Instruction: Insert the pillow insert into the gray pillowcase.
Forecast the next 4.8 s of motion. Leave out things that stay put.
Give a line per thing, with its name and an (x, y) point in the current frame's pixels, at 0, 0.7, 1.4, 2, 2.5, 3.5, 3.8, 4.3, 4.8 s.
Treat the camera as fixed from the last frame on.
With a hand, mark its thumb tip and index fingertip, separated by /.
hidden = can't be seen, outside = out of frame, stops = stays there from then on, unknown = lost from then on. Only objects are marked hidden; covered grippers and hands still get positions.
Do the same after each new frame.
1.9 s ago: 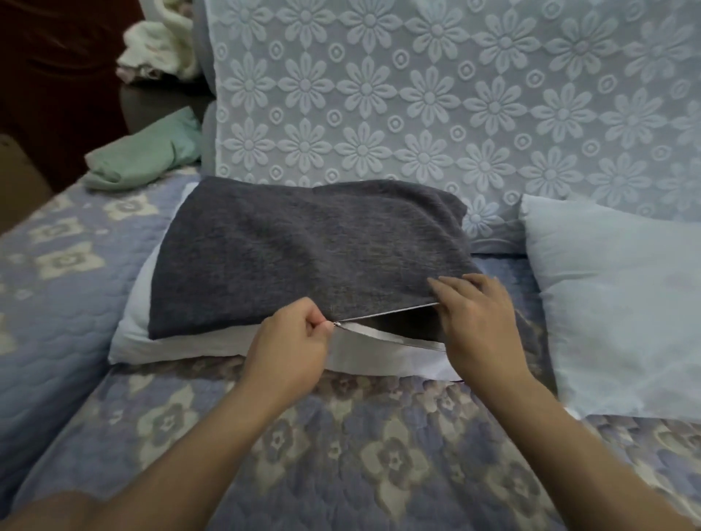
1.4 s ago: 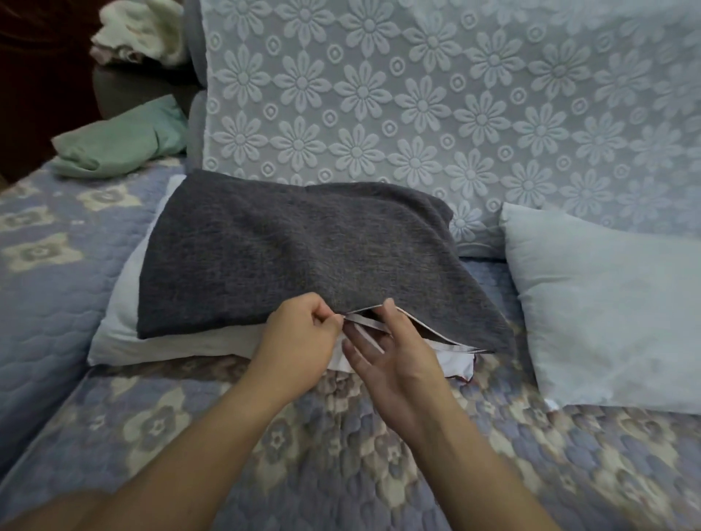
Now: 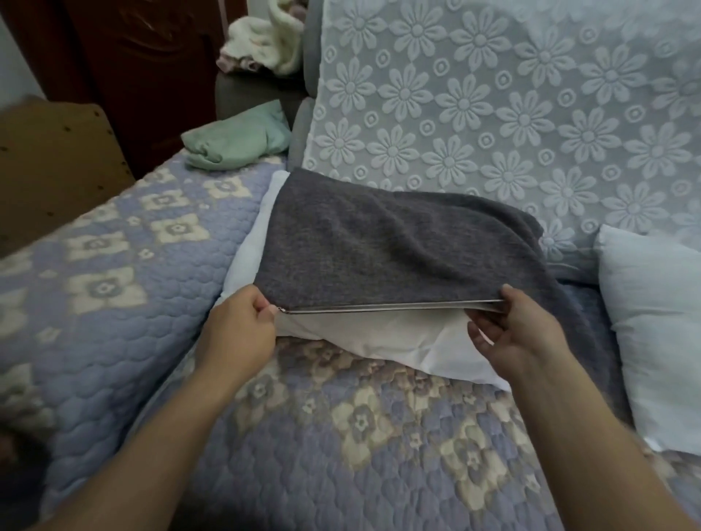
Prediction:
gray pillowcase: (411, 252) (425, 240) (416, 242) (411, 259) (404, 269) (419, 270) (423, 262) (402, 261) (417, 244)
left hand: (269, 303)/(265, 318) (266, 298)/(267, 310) (280, 277)/(307, 284) (290, 280)/(288, 290) (258, 288)/(265, 294) (254, 303)/(245, 321) (251, 288)/(242, 309) (337, 318)/(305, 256) (270, 245)/(267, 219)
right hand: (495, 286)/(486, 290) (347, 264)/(329, 240) (304, 265)/(306, 263) (304, 269)/(304, 282) (315, 315)/(322, 345) (367, 303)/(371, 271) (363, 319)/(357, 261) (456, 252)/(443, 239) (565, 280)/(581, 260)

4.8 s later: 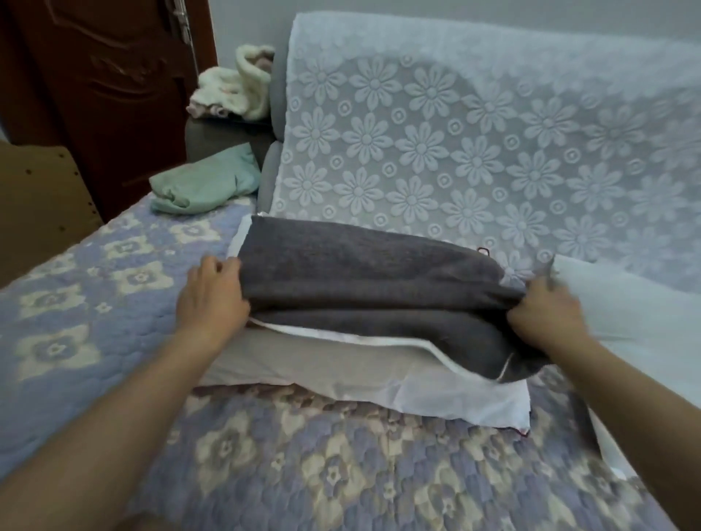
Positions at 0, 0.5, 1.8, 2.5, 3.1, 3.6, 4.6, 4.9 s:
gray pillowcase: (383, 285) (414, 266) (432, 289) (400, 311) (454, 196) (364, 88) (407, 99) (365, 131)
white pillow insert with red piping: (367, 372) (411, 338) (411, 435) stops
left hand: (237, 292)/(234, 266) (235, 258)/(246, 263) (221, 330)/(245, 304) (328, 264)/(315, 251) (332, 81)/(360, 83) outside outside outside
right hand: (524, 314)/(537, 293) (557, 291)/(544, 286) (616, 304)/(608, 281) (357, 243)/(343, 235) (451, 44)/(436, 45) outside outside outside

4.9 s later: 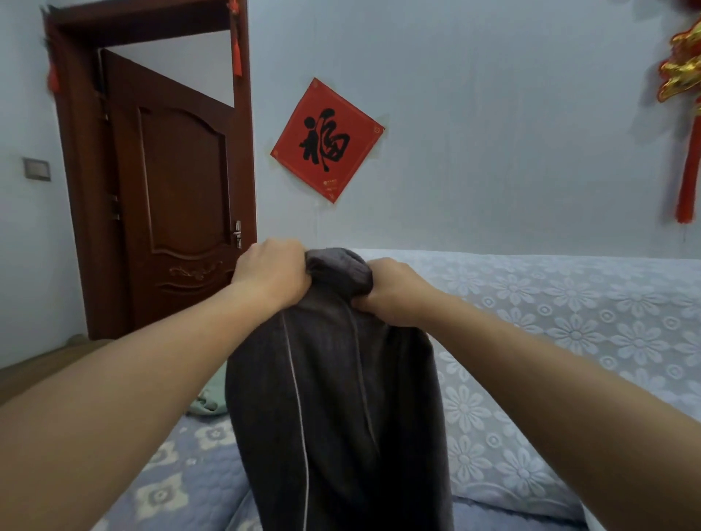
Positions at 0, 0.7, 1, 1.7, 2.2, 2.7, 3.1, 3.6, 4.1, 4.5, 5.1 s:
gray pillowcase: (340, 405) (309, 400) (330, 464) outside outside outside outside outside outside outside outside
left hand: (306, 263)/(303, 270) (266, 340)/(263, 336) (240, 526)/outside outside outside outside outside outside outside outside outside
right hand: (354, 300)/(358, 291) (328, 336)/(322, 329) (286, 519)/(292, 510) outside outside/(392, 520) outside outside outside outside outside (473, 522)/outside

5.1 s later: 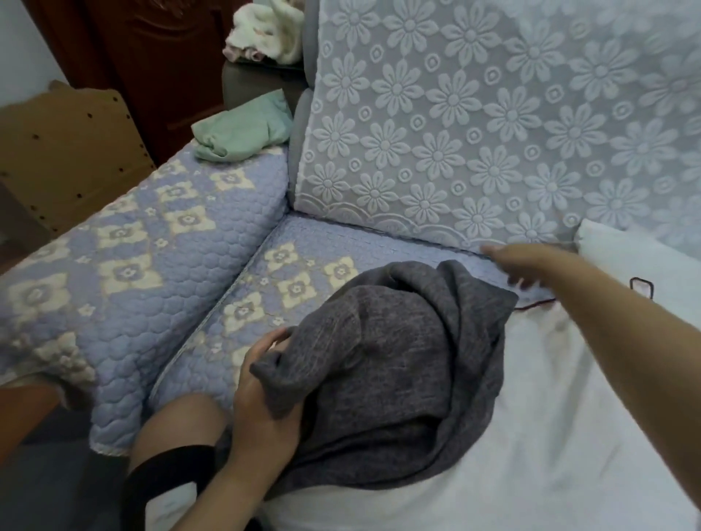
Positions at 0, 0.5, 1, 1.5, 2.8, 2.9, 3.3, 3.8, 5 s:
gray pillowcase: (394, 367) (428, 327) (410, 327) (385, 338) (413, 345) (408, 349) (413, 408) (433, 415) (450, 313)
white pillow insert with red piping: (537, 438) (490, 458) (454, 444) (454, 444) (472, 462) (477, 472) (579, 473) (604, 507) (519, 460)
left hand: (309, 367)/(305, 332) (279, 281)/(268, 284) (332, 374)/(308, 327) (284, 427)/(279, 358) (293, 317)/(283, 316) (277, 280)/(295, 293) (300, 360)/(335, 375) (307, 390)/(329, 401) (301, 373)/(306, 337)
right hand: (482, 254)/(497, 267) (658, 285)/(658, 292) (403, 252)/(402, 238) (326, 250)/(331, 258) (432, 395)/(431, 378) (433, 427)/(424, 392) (401, 322)/(429, 343) (437, 316)/(440, 331) (428, 212)/(440, 203)

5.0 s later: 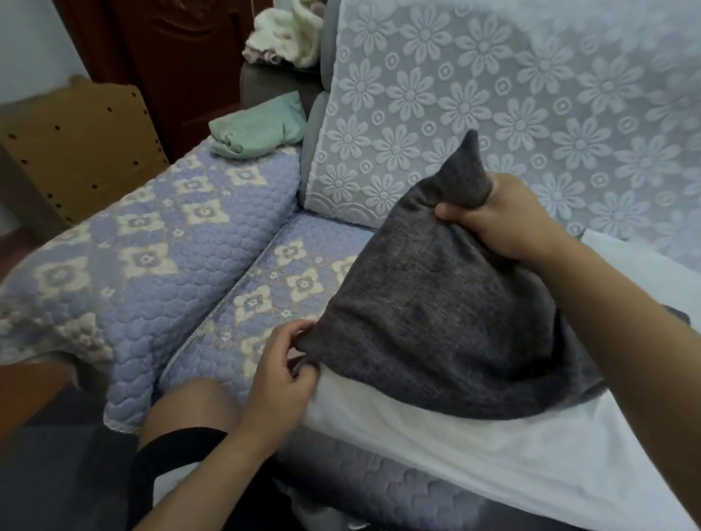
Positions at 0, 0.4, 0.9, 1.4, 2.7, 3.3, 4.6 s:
gray pillowcase: (455, 307) (465, 307) (452, 313) (438, 307) (382, 248) (383, 267) (386, 274)
white pillow insert with red piping: (515, 449) (518, 446) (500, 448) (514, 439) (506, 337) stops
left hand: (310, 359)/(316, 325) (313, 323)/(329, 325) (336, 338)/(351, 330) (297, 325)/(298, 334) (334, 337)/(345, 333) (330, 368)/(322, 368) (330, 272)/(323, 292)
right hand: (437, 211)/(449, 203) (452, 210)/(464, 203) (432, 225)/(440, 213) (458, 210)/(468, 212) (388, 400)/(386, 342) (396, 374)/(377, 351) (391, 323)/(374, 327)

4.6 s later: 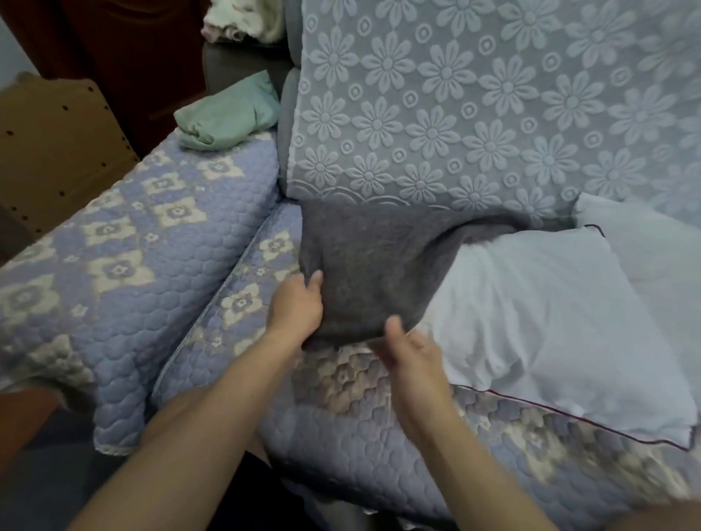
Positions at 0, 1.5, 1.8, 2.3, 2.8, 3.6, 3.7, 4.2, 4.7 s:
gray pillowcase: (378, 263) (373, 282) (381, 307) (377, 340) (375, 314) (392, 348) (401, 349) (378, 389) (403, 385)
white pillow insert with red piping: (509, 317) (460, 390) (544, 361) (564, 407) (583, 407) (484, 300) (484, 300) (493, 315) (489, 316)
left hand: (318, 266)/(313, 287) (275, 241)/(245, 254) (402, 198)/(380, 193) (390, 275)/(358, 265) (362, 252)/(326, 232) (378, 339)/(383, 327) (379, 313)/(393, 304) (378, 352)/(349, 334) (457, 338)/(475, 278)
right hand: (387, 316)/(370, 322) (482, 320)/(486, 302) (449, 384)/(460, 378) (506, 262)/(510, 223) (517, 294)/(561, 268) (528, 356)/(515, 343) (497, 345)/(479, 339) (418, 394)/(403, 352) (461, 408)/(474, 411)

